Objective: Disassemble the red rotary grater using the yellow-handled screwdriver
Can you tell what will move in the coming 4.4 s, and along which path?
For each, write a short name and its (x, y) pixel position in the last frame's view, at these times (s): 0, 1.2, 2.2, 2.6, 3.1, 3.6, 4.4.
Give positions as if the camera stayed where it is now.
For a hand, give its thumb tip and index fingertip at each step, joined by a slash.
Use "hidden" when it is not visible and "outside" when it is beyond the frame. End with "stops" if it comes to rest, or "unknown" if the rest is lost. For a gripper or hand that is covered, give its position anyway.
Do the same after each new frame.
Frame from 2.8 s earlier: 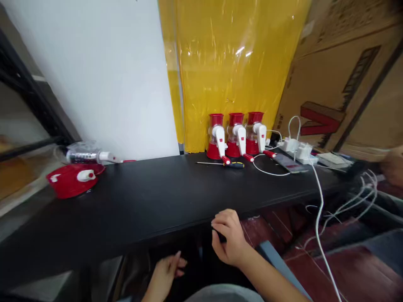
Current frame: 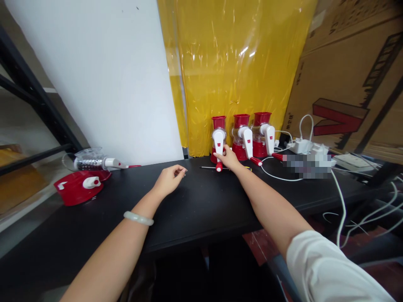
red grater base with clear housing: (215, 149) (216, 150) (215, 151) (216, 151) (214, 151) (193, 150) (189, 168)
red food pusher: (219, 122) (218, 123) (217, 123) (219, 122) (216, 122) (203, 116) (183, 136)
white crank handle with red grip: (219, 149) (219, 149) (220, 151) (220, 151) (219, 152) (200, 155) (177, 192)
perforated metal grater drum: hidden hidden hidden hidden hidden (202, 133) (190, 153)
left hand: (186, 170)/(186, 173) (185, 171)/(185, 174) (186, 171)/(186, 174) (185, 171)/(185, 174) (185, 171)/(185, 174) (183, 168)/(179, 154) (189, 181)/(189, 177)
right hand: (214, 154)/(219, 150) (214, 155)/(219, 149) (213, 150)/(218, 151) (215, 149)/(219, 151) (213, 150)/(218, 151) (196, 152)/(200, 153) (176, 182)/(174, 175)

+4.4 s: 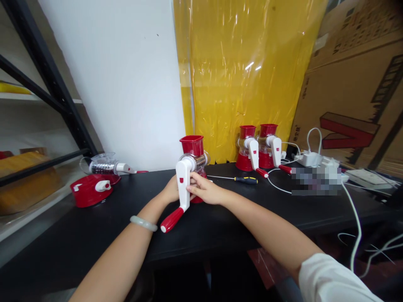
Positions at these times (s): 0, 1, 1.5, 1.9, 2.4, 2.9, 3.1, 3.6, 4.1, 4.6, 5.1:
red grater base with clear housing: (196, 176) (195, 179) (195, 181) (196, 179) (196, 179) (196, 179) (196, 179) (196, 179) (195, 179) (190, 178) (187, 177)
red food pusher: (192, 146) (195, 145) (196, 144) (217, 130) (217, 161) (218, 160) (218, 160) (218, 160) (219, 160) (219, 160) (215, 160)
white crank handle with red grip: (184, 200) (174, 190) (174, 190) (174, 174) (174, 173) (175, 173) (174, 173) (175, 173) (176, 173) (169, 170) (163, 169)
perforated metal grater drum: (198, 162) (199, 162) (198, 163) (199, 162) (199, 162) (199, 162) (199, 162) (199, 162) (199, 162) (192, 164) (185, 159)
left hand: (195, 189)/(196, 185) (188, 187)/(187, 185) (175, 168)/(177, 161) (182, 179)/(180, 166) (178, 175)/(176, 168) (177, 175)/(175, 168) (178, 174)/(176, 168) (178, 175)/(175, 168) (181, 173)/(176, 158) (174, 169)/(172, 161) (168, 169)/(165, 162)
right hand: (184, 190)/(182, 183) (193, 145)/(195, 145) (193, 139)/(199, 144) (216, 126)/(219, 132) (214, 159)/(215, 160) (216, 160)/(217, 158) (217, 163)/(219, 159) (218, 164)/(218, 159) (206, 131)/(204, 126) (206, 137)/(209, 147) (215, 166)/(216, 160)

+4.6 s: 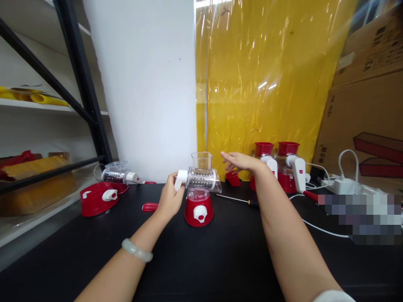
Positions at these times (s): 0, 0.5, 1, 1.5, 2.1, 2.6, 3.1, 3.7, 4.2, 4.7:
red food pusher: (233, 179) (227, 177) (215, 179) (215, 179) (215, 175) hidden hidden hidden hidden hidden
perforated metal grater drum: (203, 180) (196, 174) (199, 178) (201, 177) (199, 176) (199, 177) (200, 179) stops
right hand: (220, 152)/(222, 162) (227, 183)/(228, 176) (213, 182)/(216, 176) (212, 181)/(216, 175) (213, 176)/(217, 171) (211, 170)/(212, 178) (202, 189)/(199, 186) (204, 186)/(201, 185) stops

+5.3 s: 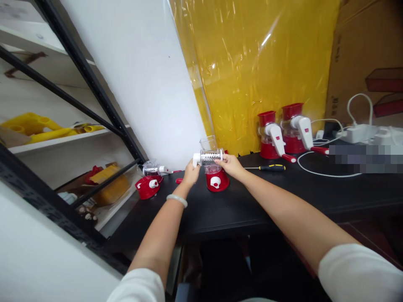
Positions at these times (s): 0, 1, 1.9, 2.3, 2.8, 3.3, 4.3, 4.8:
white crank handle with red grip: (195, 163) (194, 163) (195, 163) (196, 161) (197, 162) (194, 172) (193, 170) (194, 167)
right hand: (213, 161)/(213, 160) (210, 163)/(211, 162) (210, 163)/(210, 165) (211, 163)/(212, 165) (211, 164)/(214, 169) (212, 165)/(212, 160) (209, 167)/(210, 163) (208, 167)/(209, 164)

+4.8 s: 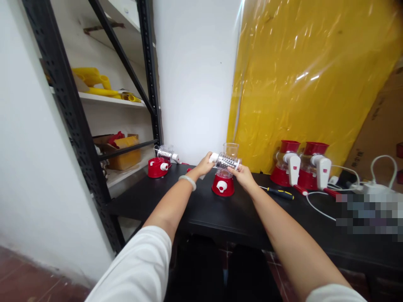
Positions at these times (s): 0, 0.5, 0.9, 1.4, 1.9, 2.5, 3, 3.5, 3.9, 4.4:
red grater base with clear housing: (225, 175) (224, 175) (226, 176) (226, 176) (227, 177) (225, 177) (225, 177) (246, 180) (234, 179) (229, 178)
white crank handle with red grip: (208, 164) (209, 167) (210, 169) (208, 172) (207, 172) (206, 171) (205, 171) (173, 170) (192, 170) (196, 172)
perforated metal grater drum: (229, 163) (228, 162) (231, 163) (231, 163) (231, 163) (230, 163) (229, 163) (255, 166) (239, 164) (242, 166)
right hand: (226, 168)/(225, 166) (224, 169)/(225, 167) (231, 170)/(230, 167) (233, 164)/(229, 164) (233, 165)/(230, 167) (231, 166)/(229, 167) (230, 165)/(229, 167) (258, 162)/(255, 165) (241, 164)/(238, 166) (250, 164)/(244, 173)

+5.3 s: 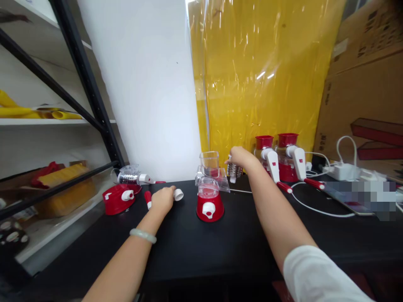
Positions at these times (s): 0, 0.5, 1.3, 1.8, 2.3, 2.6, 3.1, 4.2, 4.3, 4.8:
perforated metal grater drum: (234, 169) (235, 177) (231, 178) (231, 177) (226, 176) (227, 176) (225, 176) (228, 179) stops
left hand: (171, 197)/(175, 190) (178, 201)/(182, 183) (182, 194)/(180, 181) (184, 194)/(181, 181) (185, 195)/(183, 182) (186, 195)/(184, 182) (189, 194)/(190, 184) (205, 204)/(202, 192) (205, 204)/(201, 194) (205, 205)/(201, 196)
right hand: (225, 165)/(230, 161) (226, 170)/(228, 168) (227, 172)/(233, 165) (228, 166)/(228, 170) (225, 169)/(226, 167) (224, 171)/(226, 168) (225, 166)/(226, 164) (196, 168)/(201, 158) (197, 167)/(201, 157) (201, 170)/(199, 158)

